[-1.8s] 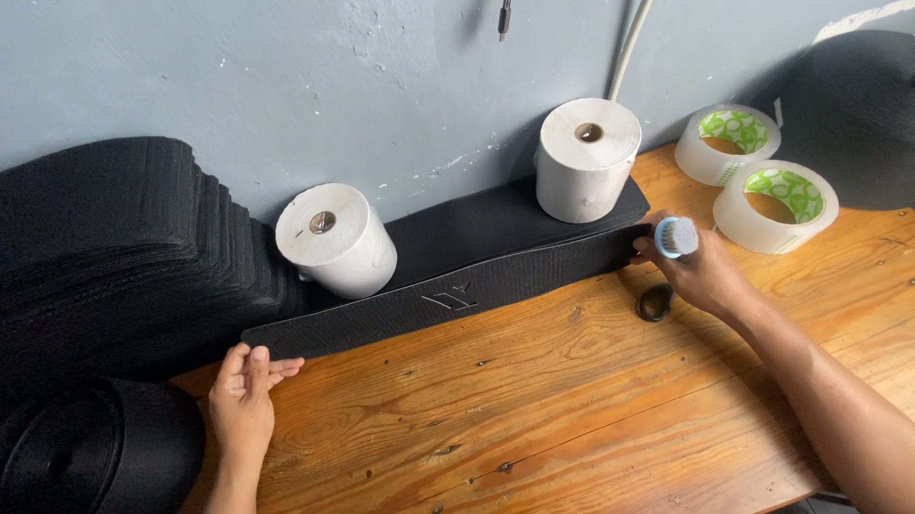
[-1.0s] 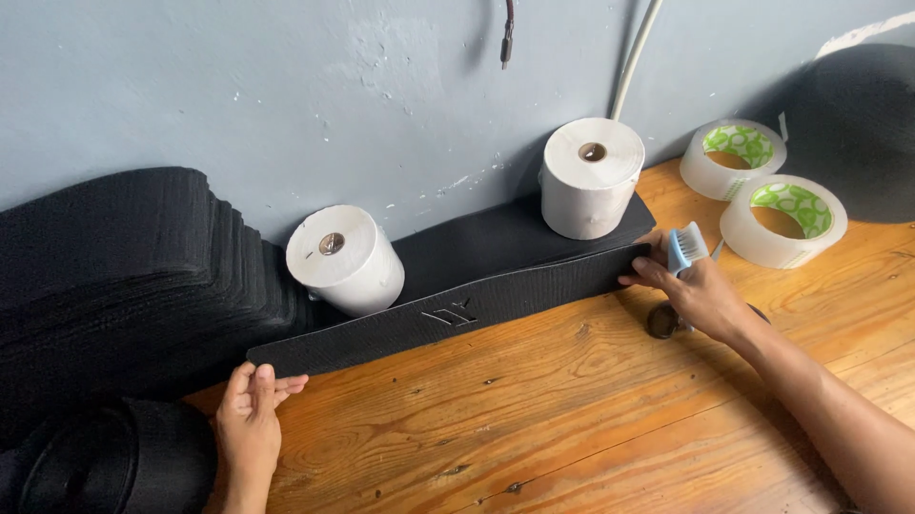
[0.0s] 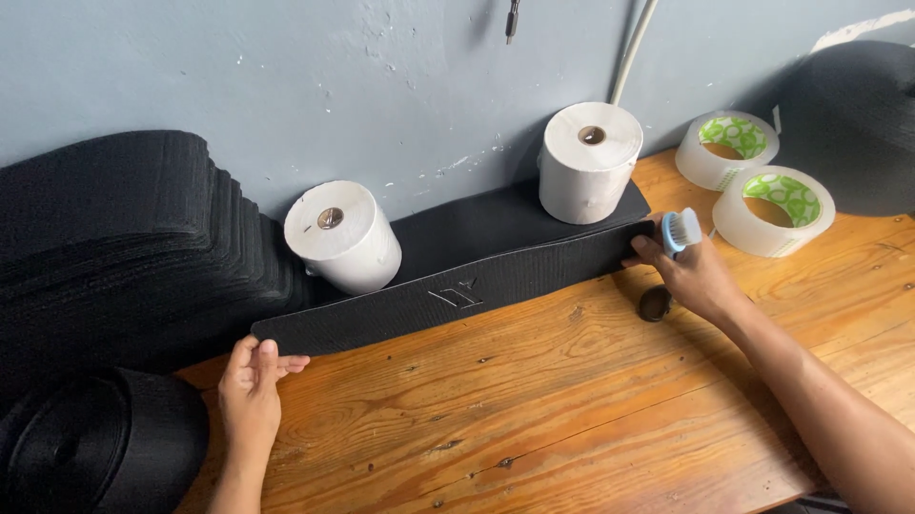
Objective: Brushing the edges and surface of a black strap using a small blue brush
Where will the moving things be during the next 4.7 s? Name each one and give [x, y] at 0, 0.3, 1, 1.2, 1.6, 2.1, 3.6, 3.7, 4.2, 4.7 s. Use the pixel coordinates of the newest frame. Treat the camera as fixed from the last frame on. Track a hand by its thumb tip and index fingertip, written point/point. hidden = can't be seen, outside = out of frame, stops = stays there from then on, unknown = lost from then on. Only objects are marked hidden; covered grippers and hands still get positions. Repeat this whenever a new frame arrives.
left hand: [268, 346]/[272, 342] [268, 344]/[272, 356] [264, 344]/[275, 361] [263, 345]/[276, 358] [264, 347]/[269, 343] [266, 349]/[279, 364] [272, 350]/[272, 339] [272, 350]/[273, 338] [272, 342]/[265, 337] [276, 338]/[281, 342]

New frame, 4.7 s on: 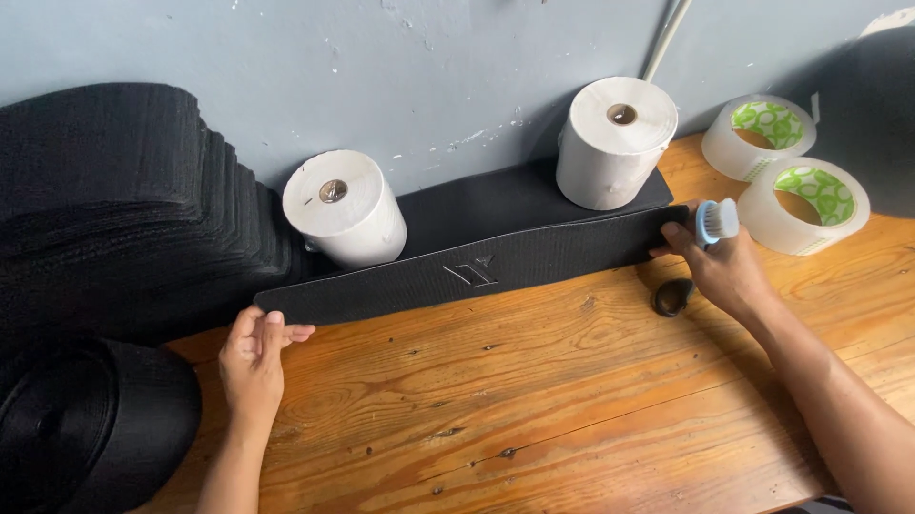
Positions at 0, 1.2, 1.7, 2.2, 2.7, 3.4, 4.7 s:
black strap with logo: [470, 271] [469, 270] [461, 273] [443, 280] stops
small blue brush: [712, 224] [709, 219] [707, 224] [691, 230] [687, 229] [693, 231] [704, 232]
left hand: [273, 314]/[278, 318] [275, 315]/[281, 326] [261, 314]/[269, 315] [250, 315]/[254, 315] [245, 315]/[247, 314] [248, 316]/[247, 320] [245, 318]/[250, 323]
right hand: [666, 226]/[670, 231] [666, 220]/[687, 231] [657, 231]/[662, 229] [641, 238]/[649, 234] [637, 239]/[649, 232] [642, 238]/[650, 233] [654, 233]/[648, 223]

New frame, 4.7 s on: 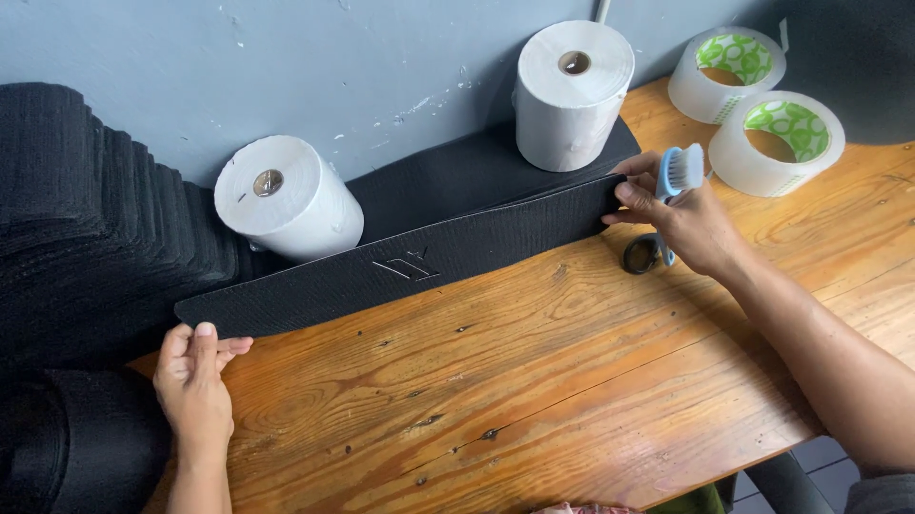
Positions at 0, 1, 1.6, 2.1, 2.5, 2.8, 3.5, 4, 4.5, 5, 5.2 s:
black strap with logo: [407, 263] [426, 258] [429, 257] [429, 256] [424, 257] [421, 259] [421, 261] [419, 264] [417, 282] [428, 294] [435, 279]
small blue brush: [673, 183] [697, 165] [693, 167] [695, 168] [687, 169] [683, 168] [679, 169] [684, 173] [687, 173] [698, 174] [685, 192]
left hand: [203, 327]/[210, 331] [222, 326]/[227, 330] [228, 326]/[228, 335] [230, 328]/[232, 335] [222, 328]/[217, 340] [225, 326]/[217, 339] [219, 327]/[215, 341] [218, 330]/[214, 338] [207, 344]/[225, 341] [205, 352]/[230, 357] [246, 354]/[237, 348]
right hand: [621, 190]/[615, 179] [642, 172]/[644, 171] [636, 178]/[632, 173] [637, 179]/[631, 173] [636, 179]/[633, 169] [630, 177]/[623, 172] [628, 183]/[628, 181] [630, 183]/[622, 174] [630, 181]/[619, 191] [637, 186]/[617, 198] [627, 213]/[604, 200]

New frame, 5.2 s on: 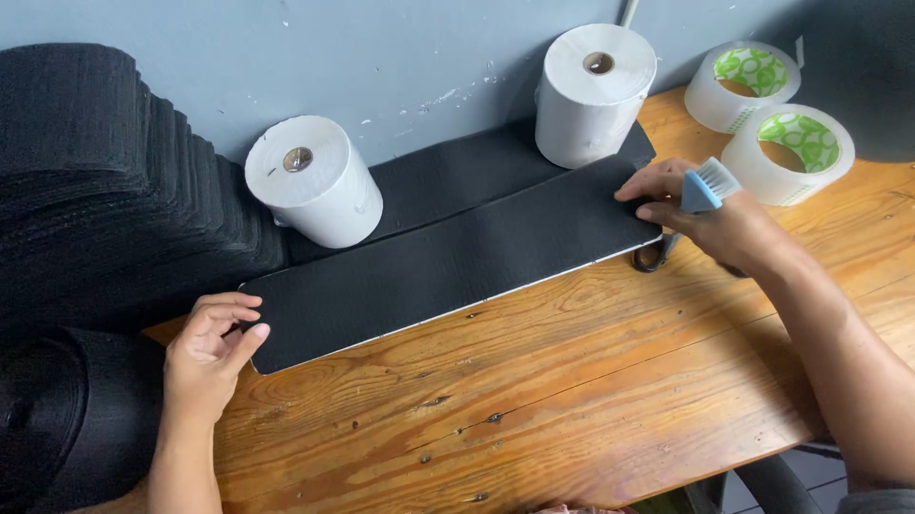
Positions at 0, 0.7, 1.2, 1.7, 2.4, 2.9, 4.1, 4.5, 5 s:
black strap with logo: [452, 266] [455, 258] [450, 263] [452, 264] [454, 269] [461, 277] [458, 284] [450, 293] [462, 294]
small blue brush: [701, 194] [684, 178] [691, 178] [675, 181] [701, 174] [697, 169] [667, 190] [658, 199] [645, 206]
left hand: [262, 327]/[254, 320] [260, 331]/[248, 311] [253, 325]/[244, 303] [248, 326]/[231, 315] [250, 332]/[235, 314] [272, 344]/[259, 340] [439, 371]/[416, 276] [452, 348]/[415, 254] [453, 348]/[452, 286]
right hand: [642, 212]/[620, 199] [642, 209]/[644, 198] [638, 213]/[643, 191] [628, 209]/[629, 175] [635, 211]/[638, 183] [640, 216]/[636, 203] [617, 227]/[610, 217] [609, 239]/[601, 226] [609, 235]/[645, 231]

